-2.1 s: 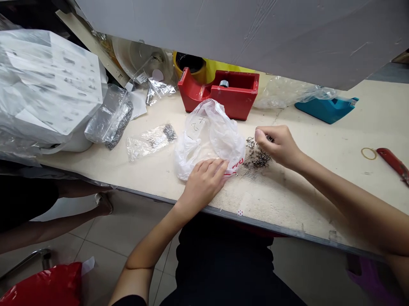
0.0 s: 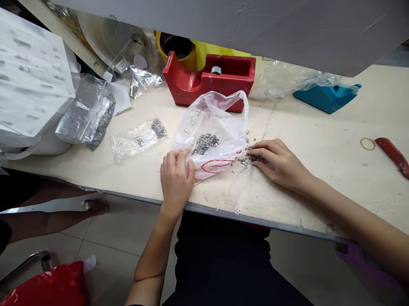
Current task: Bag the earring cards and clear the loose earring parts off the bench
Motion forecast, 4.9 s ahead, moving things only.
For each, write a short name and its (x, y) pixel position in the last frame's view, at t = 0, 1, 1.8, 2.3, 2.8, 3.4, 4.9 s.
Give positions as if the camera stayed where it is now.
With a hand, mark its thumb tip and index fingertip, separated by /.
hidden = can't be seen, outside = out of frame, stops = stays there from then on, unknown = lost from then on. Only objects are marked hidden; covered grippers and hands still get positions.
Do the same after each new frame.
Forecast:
white plastic bag with red print: (212, 138) (207, 140) (209, 139) (206, 136) (208, 135) (221, 135) (221, 135)
pile of loose metal earring parts: (254, 158) (258, 159) (258, 159) (258, 159) (254, 156) (266, 158) (262, 159)
left hand: (189, 160)/(190, 151) (185, 160)/(190, 160) (204, 182)/(204, 171) (240, 172)/(236, 148) (232, 170)/(237, 148) (262, 174)/(258, 149) (287, 114)/(262, 136)
right hand: (254, 160)/(247, 154) (200, 142)/(190, 145) (283, 164)/(279, 142) (273, 158)/(267, 131) (253, 147)/(238, 144) (286, 165)/(269, 159) (306, 150)/(294, 154)

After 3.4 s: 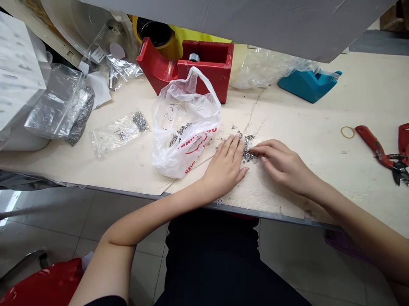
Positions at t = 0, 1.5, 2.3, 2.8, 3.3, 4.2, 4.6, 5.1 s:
pile of loose metal earring parts: (246, 149) (240, 149) (240, 149) (240, 149) (243, 153) (238, 154) stops
left hand: (245, 166)/(241, 141) (258, 102)/(240, 126) (186, 115)/(188, 119) (228, 139)/(236, 135) (230, 159)/(237, 152) (187, 113)/(195, 114) (199, 128)/(200, 132) (226, 165)/(234, 152)
right hand: (266, 155)/(250, 151) (285, 140)/(273, 144) (284, 141)/(273, 146) (283, 140)/(270, 145) (285, 138)/(272, 145) (284, 139)/(270, 147) (283, 139)/(270, 148) (268, 159)/(255, 163)

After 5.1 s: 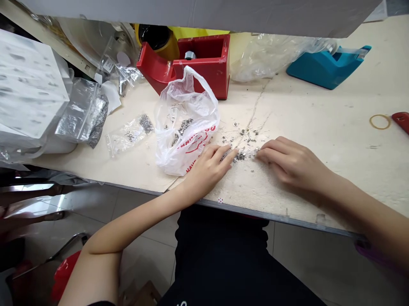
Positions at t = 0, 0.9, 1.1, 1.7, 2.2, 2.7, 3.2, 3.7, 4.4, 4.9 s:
left hand: (228, 163)/(235, 150) (240, 167)/(244, 140) (244, 161)/(249, 145) (238, 161)/(235, 157) (222, 151)/(228, 152) (227, 166)/(231, 148) (229, 159)/(240, 154) (227, 150)/(229, 153) (187, 122)/(194, 115) (218, 167)/(236, 159)
right hand: (273, 156)/(258, 161) (275, 153)/(255, 149) (279, 149)/(259, 149) (265, 155)/(257, 154) (251, 157)/(253, 158) (328, 114)/(334, 125) (317, 118)/(322, 127) (317, 119)/(318, 127) (319, 116)/(315, 98) (314, 121)/(307, 111)

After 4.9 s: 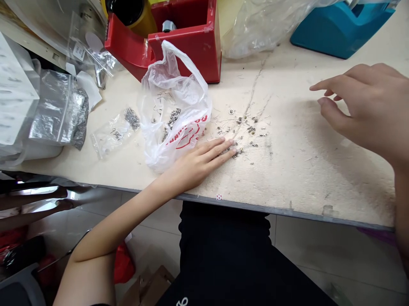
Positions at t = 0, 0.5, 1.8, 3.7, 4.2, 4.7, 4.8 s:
white plastic bag with red print: (175, 110) (175, 110) (175, 110) hidden (117, 118) (135, 126) (135, 126)
pile of loose metal earring parts: (238, 144) (236, 146) (233, 145) (219, 148) (227, 149) (228, 146) (229, 145)
left hand: (214, 161)/(233, 152) (214, 152)/(221, 152) (170, 114)/(173, 113) unknown
right hand: (322, 101)/(313, 90) (326, 100)/(311, 96) (296, 106)/(288, 87) (223, 151)/(203, 137) (207, 120)/(193, 113) (235, 134)/(229, 132) (242, 132)/(234, 129)

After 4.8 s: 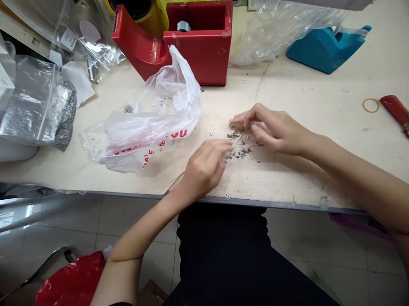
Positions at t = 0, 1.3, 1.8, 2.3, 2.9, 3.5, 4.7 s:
pile of loose metal earring parts: (238, 144) (248, 138) stops
left hand: (217, 162)/(232, 154) (233, 145)/(238, 119) stops
right hand: (252, 131)/(244, 128) (281, 120)/(276, 125) (267, 123)/(275, 126) (284, 125)/(289, 126) (328, 111)/(345, 109) (313, 90)/(312, 89) (321, 93)/(323, 92)

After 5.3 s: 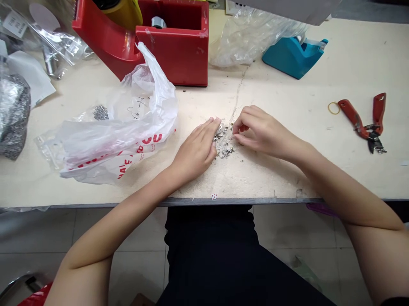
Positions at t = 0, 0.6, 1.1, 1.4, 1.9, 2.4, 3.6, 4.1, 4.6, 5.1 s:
left hand: (212, 143)/(220, 121) (213, 142)/(224, 125) (214, 146)/(219, 122) (215, 148)/(228, 126) (202, 142)/(212, 121) (214, 148)/(225, 128) (231, 155)/(234, 150) (220, 154)/(223, 153) (212, 153)/(219, 155) (214, 152)/(221, 153)
right hand: (237, 133)/(238, 135) (245, 135)/(233, 127) (246, 151)/(234, 141) (251, 142)/(239, 130) (235, 132)/(221, 130) (244, 133)/(228, 133) (256, 121)/(252, 126) (254, 122)/(249, 129) (255, 123)/(250, 130) (259, 125)/(250, 130)

